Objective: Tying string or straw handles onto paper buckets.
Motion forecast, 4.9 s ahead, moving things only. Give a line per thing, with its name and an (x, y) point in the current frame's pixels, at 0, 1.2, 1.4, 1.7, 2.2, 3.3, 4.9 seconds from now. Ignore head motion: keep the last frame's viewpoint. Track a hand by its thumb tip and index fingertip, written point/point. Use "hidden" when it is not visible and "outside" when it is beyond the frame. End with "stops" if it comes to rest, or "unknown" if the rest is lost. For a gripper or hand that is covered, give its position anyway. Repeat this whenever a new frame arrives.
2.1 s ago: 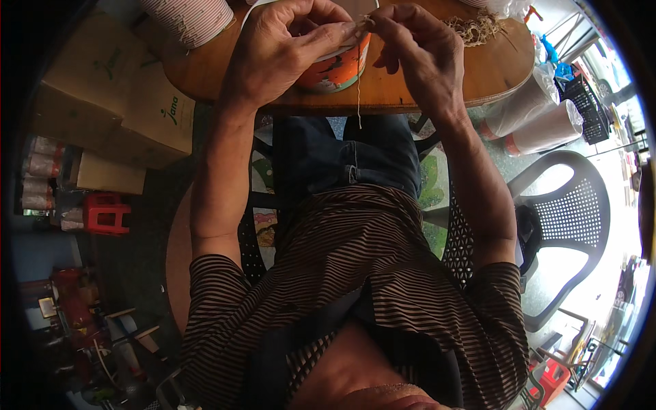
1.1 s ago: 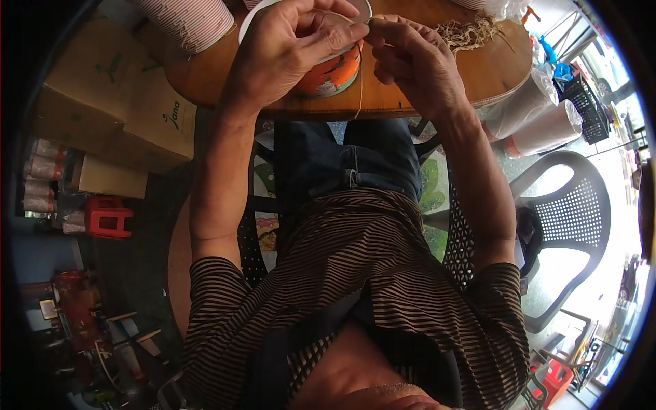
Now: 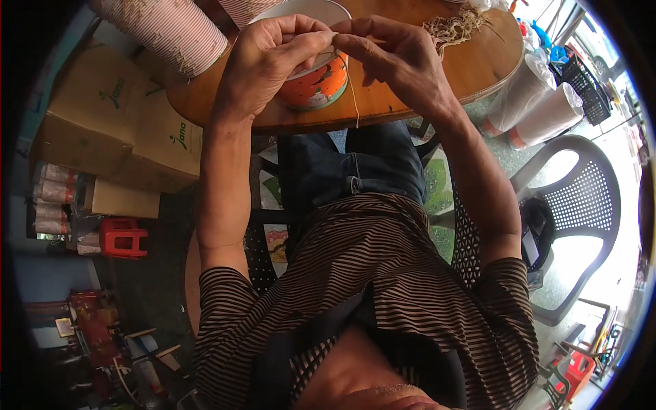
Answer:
length of tan twine: (340, 55) (355, 52) (349, 52) (350, 51) (350, 47) (357, 31) (373, 13)
left hand: (328, 36)/(333, 40) (335, 34)/(339, 37) (333, 35)/(335, 37) (342, 44)/(344, 42) (337, 37)/(342, 35) (335, 30)/(341, 29) outside
right hand: (346, 38)/(338, 40) (354, 34)/(340, 30) (353, 33)/(341, 29) (357, 45)/(352, 36) (359, 34)/(351, 34) (388, 9)/(378, 15) (385, 7)/(389, 6)

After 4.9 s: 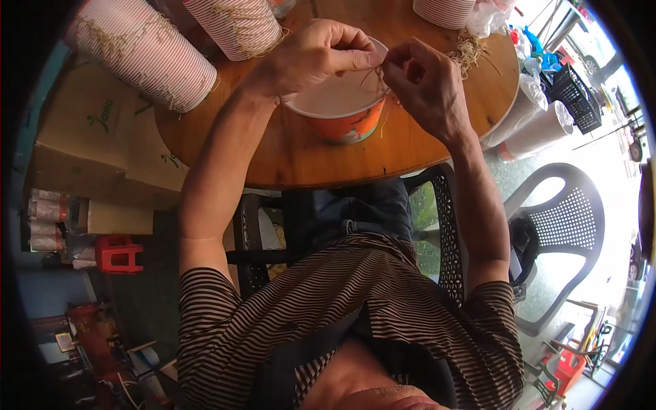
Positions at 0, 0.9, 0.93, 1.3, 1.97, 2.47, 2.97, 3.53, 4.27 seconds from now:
length of tan twine: (377, 78) (378, 70) (377, 72) (364, 91) (385, 67) (363, 48) (353, 52) (327, 53) (369, 42)
left hand: (378, 57)/(376, 62) (362, 17)/(369, 28) (361, 16)/(368, 27) (336, 27)/(344, 34) (315, 45)/(316, 53) (320, 40)/(330, 45) (312, 35)/(332, 20) (315, 4)/(320, 11) (356, 10)/(364, 14)
right hand: (390, 70)/(393, 64) (418, 49)/(411, 55) (420, 52)/(415, 57) (388, 114)/(387, 116) (538, 97)/(525, 88) (445, 61)/(446, 37) (392, 79)/(386, 80) (355, 76)/(362, 73) (394, 24)/(394, 10)

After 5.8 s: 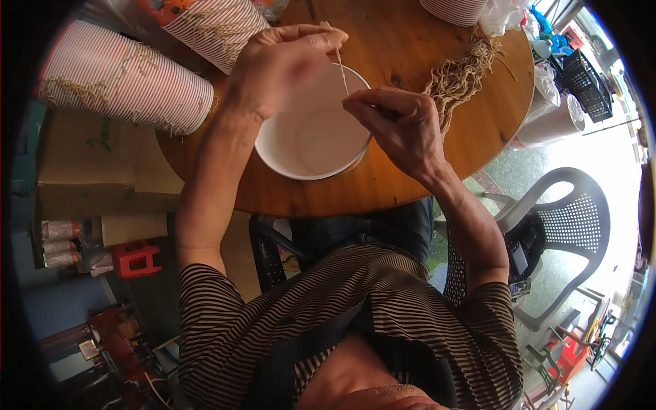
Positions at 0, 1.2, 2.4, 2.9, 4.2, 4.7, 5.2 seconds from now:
length of tan twine: (344, 82) (366, 79) (384, 113) (416, 111) (418, 117) (419, 123) (426, 130)
left hand: (328, 40)/(340, 39) (352, 81)/(359, 81) (365, 67)/(378, 73) (409, 122)/(407, 124) (415, 114)/(412, 121) (407, 118)/(419, 97) (417, 128)/(424, 120)
right hand: (356, 106)/(353, 99) (363, 106)/(360, 93) (417, 114)/(417, 104) (462, 82)/(446, 78) (430, 125)/(427, 119) (428, 134)/(427, 131) (437, 128)/(428, 123)

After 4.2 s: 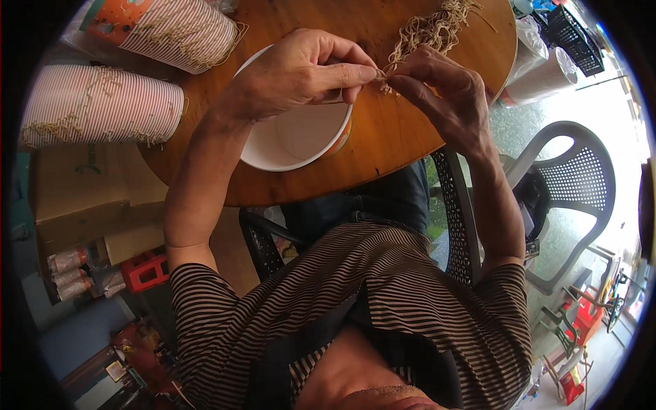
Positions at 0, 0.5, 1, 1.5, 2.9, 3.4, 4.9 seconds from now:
length of tan twine: (381, 78) (384, 84) (392, 90) (374, 84) (368, 81) (365, 79) (362, 78)
left hand: (375, 75)/(375, 83) (366, 80)/(379, 56) (380, 89)/(388, 79) (352, 56)/(360, 56) (362, 73)/(357, 68) (359, 77)/(354, 75) (345, 52)/(353, 46)
right hand: (397, 85)/(394, 78) (397, 95)/(396, 92) (404, 85)/(394, 83) (395, 108)/(387, 98) (373, 86)/(373, 85) (376, 86)/(376, 79) (380, 86)/(370, 90)

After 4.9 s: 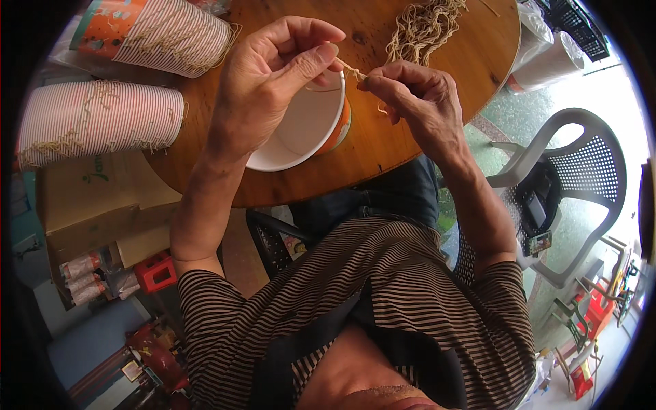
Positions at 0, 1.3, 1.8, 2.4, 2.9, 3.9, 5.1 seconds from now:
orange paper bucket with white interior: (291, 111) (288, 107) (288, 102) (240, 90) (239, 88) (241, 77) (244, 32)
length of tan twine: (355, 73) (394, 79) (411, 79) (368, 89) (388, 116) (326, 66) (328, 44)
left hand: (332, 47)/(342, 40) (371, 90)/(370, 73) (351, 107)/(348, 103) (300, 103)/(291, 59) (265, 132)/(270, 125) (196, 128)/(197, 134) (246, 62)/(252, 50)
right hand: (375, 80)/(365, 84) (418, 74)/(411, 71) (492, 54)/(485, 46) (461, 112)/(458, 109) (536, 108)/(528, 107) (445, 28)/(422, 24) (336, 42)/(335, 50)

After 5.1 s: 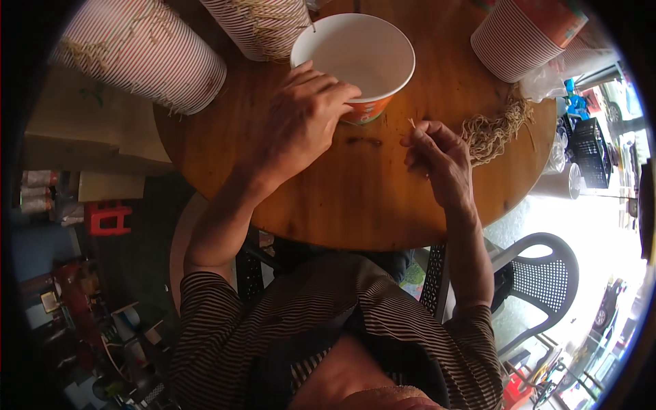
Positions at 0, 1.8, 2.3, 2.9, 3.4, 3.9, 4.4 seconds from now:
orange paper bucket with white interior: (354, 66) (378, 57) (369, 53) (365, 54) (355, 52) stops
length of tan twine: (412, 125) (393, 88) (394, 89) (394, 94) (386, 94) (382, 94) (383, 105)
left hand: (340, 99)/(354, 93) (372, 78)/(375, 67) (373, 80)/(371, 72) (376, 83)/(405, 76) (378, 84)/(386, 80) (382, 82)/(380, 79) (381, 88)/(383, 62)
right hand: (421, 129)/(413, 133) (403, 96)/(396, 101) (402, 93)/(397, 100) (403, 92)/(397, 106) (399, 94)/(389, 102) (392, 100)/(390, 95) (399, 93)/(396, 97)

